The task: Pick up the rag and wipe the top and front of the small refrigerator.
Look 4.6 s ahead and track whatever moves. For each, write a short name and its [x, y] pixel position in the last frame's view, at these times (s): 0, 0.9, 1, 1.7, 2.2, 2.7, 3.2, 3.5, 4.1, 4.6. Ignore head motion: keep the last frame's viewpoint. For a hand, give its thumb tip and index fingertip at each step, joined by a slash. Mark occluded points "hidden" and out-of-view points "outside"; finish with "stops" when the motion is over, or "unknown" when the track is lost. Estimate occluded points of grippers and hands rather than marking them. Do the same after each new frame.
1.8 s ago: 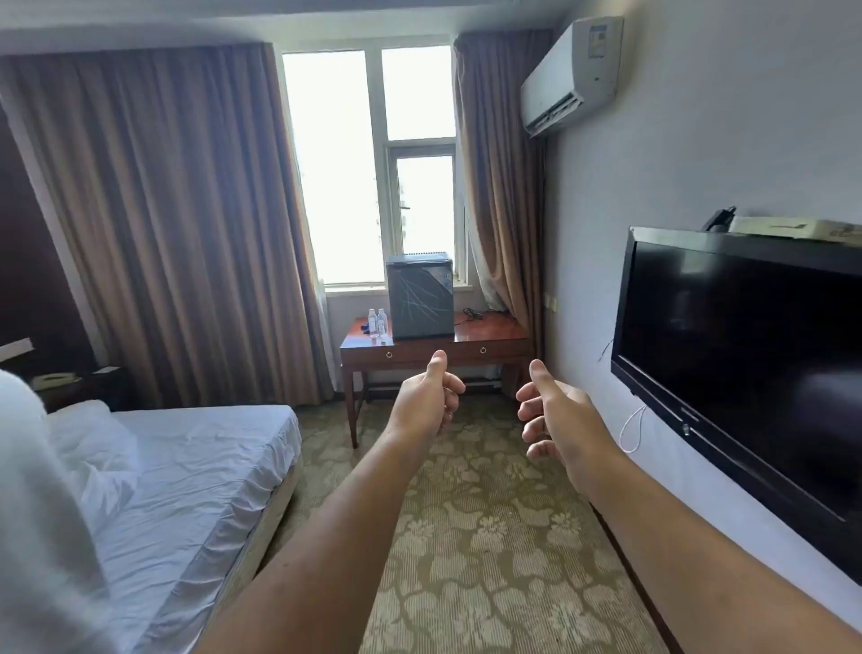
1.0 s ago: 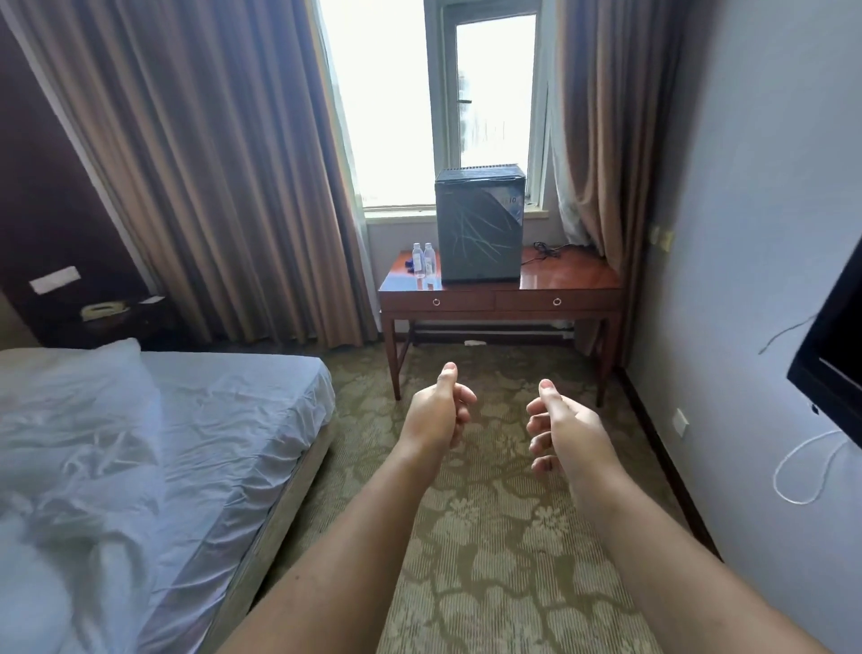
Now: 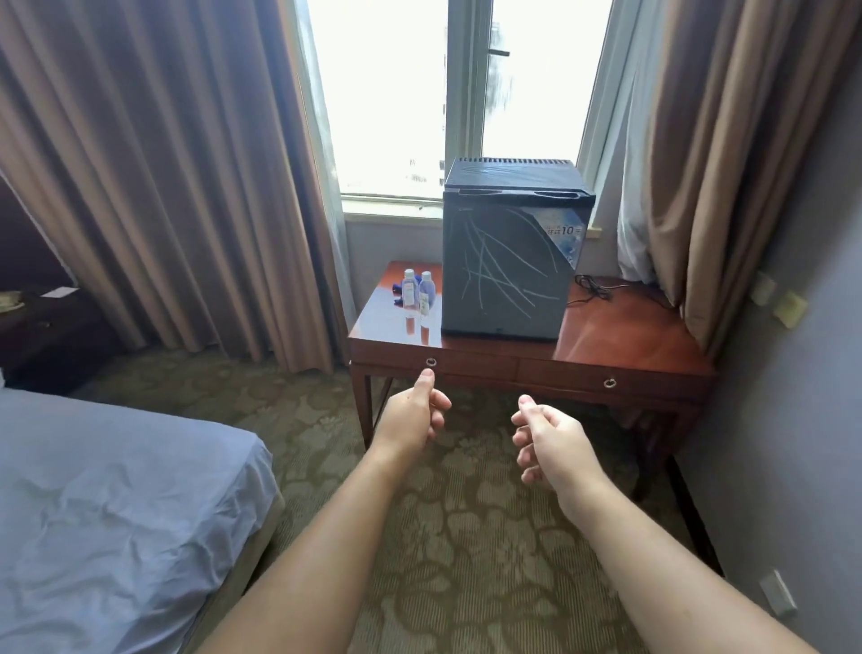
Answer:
blue rag: [403, 290] [403, 290] [403, 290] [419, 296] [418, 307] [407, 263] [441, 133] [479, 185] [474, 184] [499, 197]
left hand: [428, 370]/[449, 409] [432, 269]/[436, 274] [426, 265]/[428, 269] [410, 272]/[412, 264] [415, 295]/[426, 288] [402, 240]/[405, 232] [444, 128]/[444, 111] [476, 166]/[482, 153] [466, 175]/[474, 165] [480, 179]/[497, 165]
right hand: [524, 398]/[511, 425] [463, 257]/[463, 266] [450, 256]/[451, 264] [397, 250]/[395, 250] [411, 247]/[409, 247] [405, 224]/[403, 226] [432, 123]/[430, 118] [484, 147]/[489, 136] [472, 173]/[480, 169] [493, 176]/[494, 166]

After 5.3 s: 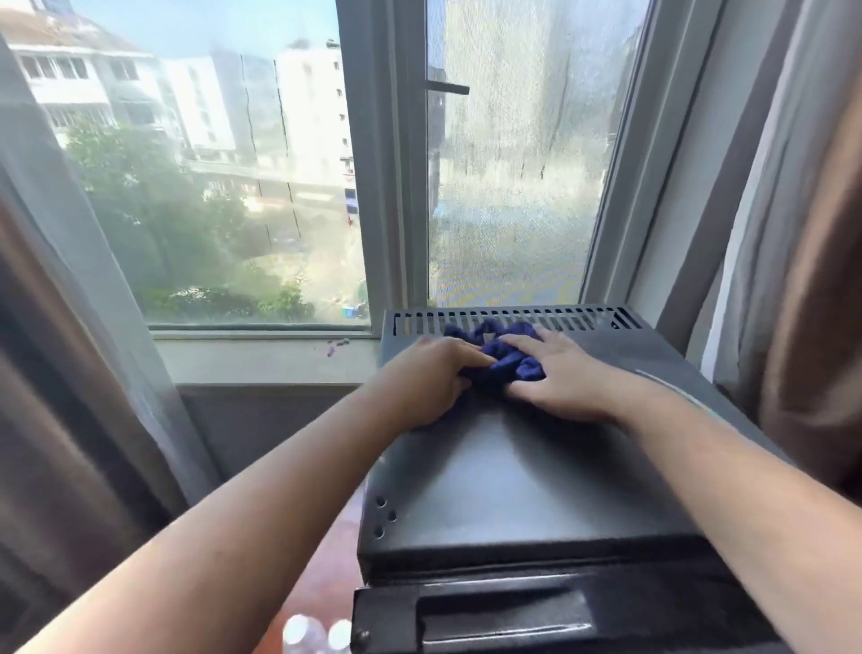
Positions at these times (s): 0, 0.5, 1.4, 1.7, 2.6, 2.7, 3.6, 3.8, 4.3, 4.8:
blue rag: [501, 351] [418, 428] [722, 447] [668, 379] [409, 341] [413, 351] [756, 470] [728, 481] [454, 432] [415, 359]
left hand: [453, 382]/[487, 372] [382, 469]/[424, 446] [696, 486]/[739, 461] [631, 405]/[665, 383] [383, 374]/[414, 358] [379, 389]/[415, 369] [801, 521]/[750, 483] [705, 517]/[689, 479] [407, 465]/[433, 446] [394, 382]/[406, 369]
right hand: [496, 385]/[489, 334] [420, 468]/[416, 406] [734, 487]/[712, 423] [673, 407]/[663, 359] [408, 367]/[408, 336] [410, 379]/[411, 343] [767, 517]/[751, 450] [711, 526]/[706, 459] [422, 462]/[462, 412] [399, 370]/[418, 335]

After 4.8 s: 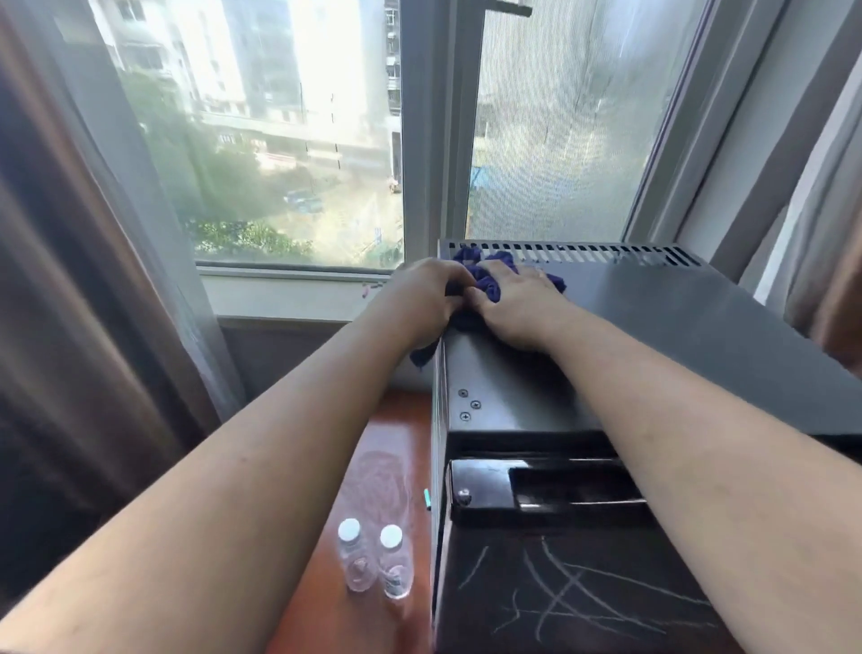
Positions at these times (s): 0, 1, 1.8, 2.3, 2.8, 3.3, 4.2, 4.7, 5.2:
blue rag: [482, 278] [482, 284] [659, 371] [803, 344] [715, 261] [690, 242] [811, 356] [637, 379] [581, 383]
left hand: [464, 296]/[474, 286] [469, 308]/[478, 297] [669, 414]/[676, 394] [806, 376]/[813, 361] [714, 279]/[718, 274] [681, 255]/[687, 250] [804, 386]/[815, 374] [712, 253]/[703, 208] [550, 450]/[559, 353]
right hand: [467, 287]/[482, 259] [473, 302]/[479, 274] [668, 403]/[647, 352] [793, 365]/[770, 321] [702, 274]/[701, 251] [680, 251]/[684, 232] [789, 386]/[778, 333] [695, 268]/[678, 259] [606, 411]/[588, 308]

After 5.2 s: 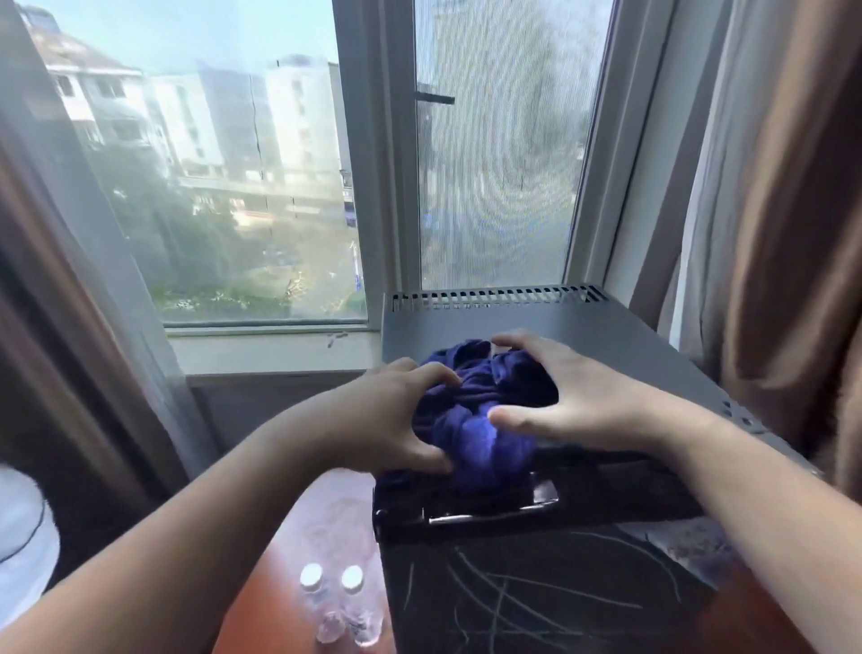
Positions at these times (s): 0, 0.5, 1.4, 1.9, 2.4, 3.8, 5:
blue rag: [478, 411] [500, 365] [490, 363] [424, 299] [423, 300] [663, 439] [592, 289]
left hand: [453, 471]/[464, 387] [473, 297]/[474, 284] [477, 382]/[481, 334] [410, 309]/[422, 281] [411, 307]/[422, 281] [659, 452]/[672, 395] [577, 294]/[587, 272]
right hand: [492, 433]/[482, 349] [548, 355]/[537, 340] [504, 384]/[478, 341] [435, 307]/[423, 281] [438, 308]/[426, 284] [706, 459]/[661, 407] [610, 293]/[593, 271]

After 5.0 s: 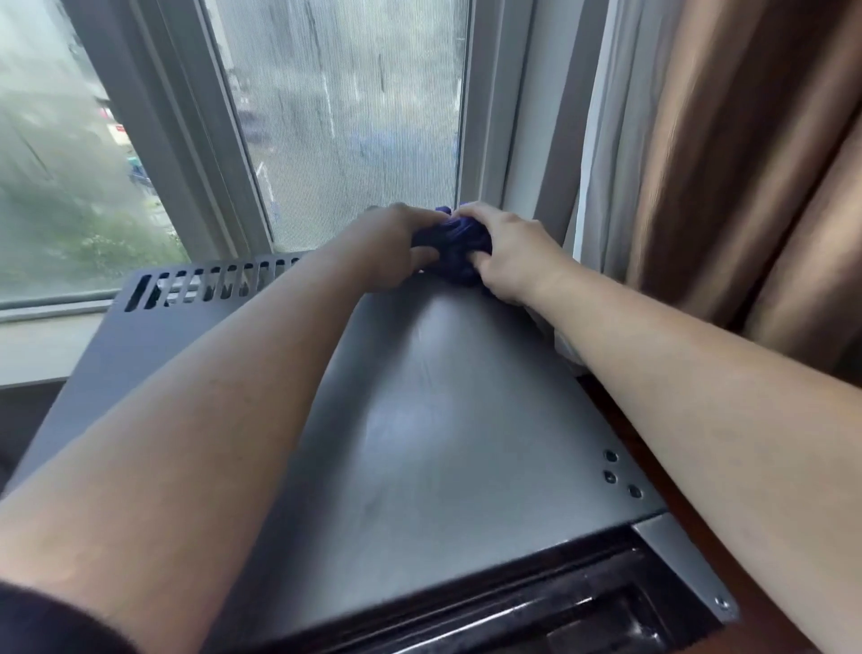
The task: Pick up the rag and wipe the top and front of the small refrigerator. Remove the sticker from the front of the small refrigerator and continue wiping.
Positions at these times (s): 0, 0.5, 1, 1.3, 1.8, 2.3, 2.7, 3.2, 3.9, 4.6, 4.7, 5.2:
blue rag: [453, 245] [456, 323] [383, 529] [368, 470] [347, 298] [333, 240] [347, 285] [510, 482] outside outside outside outside
left hand: [431, 256]/[447, 219] [429, 339]/[444, 282] [354, 562]/[370, 452] [338, 498]/[353, 401] [322, 314]/[335, 259] [313, 259]/[333, 217] [319, 306]/[338, 253] [493, 516]/[510, 423] outside/[442, 635] outside outside outside
right hand: [475, 252]/[453, 218] [485, 339]/[454, 288] [441, 560]/[384, 466] [418, 488]/[359, 410] [372, 306]/[341, 259] [358, 252]/[337, 214] [379, 297]/[357, 252] [577, 506]/[525, 427] outside outside outside outside

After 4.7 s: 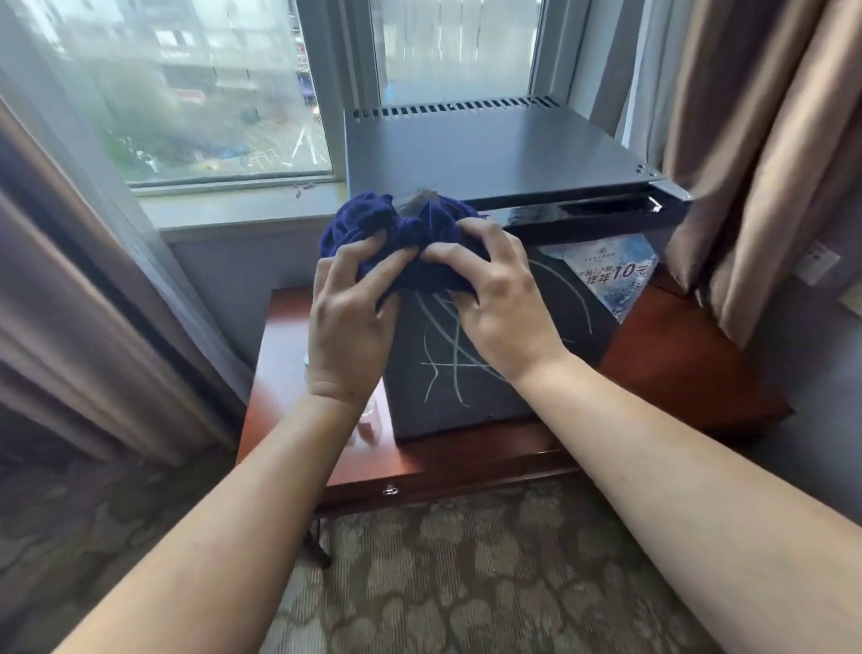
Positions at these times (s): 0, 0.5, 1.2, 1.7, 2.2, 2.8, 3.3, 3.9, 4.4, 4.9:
blue rag: [404, 243] [438, 338] [462, 325] [533, 277] [566, 323] [557, 338] [567, 354] [591, 340] [593, 343] [593, 353]
left hand: [384, 289]/[400, 246] [425, 379]/[437, 351] [477, 373]/[463, 306] [510, 326]/[539, 257] [540, 372]/[554, 312] [539, 376]/[528, 332] [551, 377]/[555, 337] [589, 277]/[583, 286] [558, 273]/[566, 296] [593, 352]/[582, 356]
right hand: [458, 286]/[432, 253] [484, 356]/[459, 347] [506, 324]/[483, 311] [591, 292]/[557, 268] [604, 331]/[578, 319] [582, 349]/[557, 337] [580, 363]/[592, 348] [598, 342]/[582, 338] [609, 339]/[593, 337] [614, 369]/[590, 364]

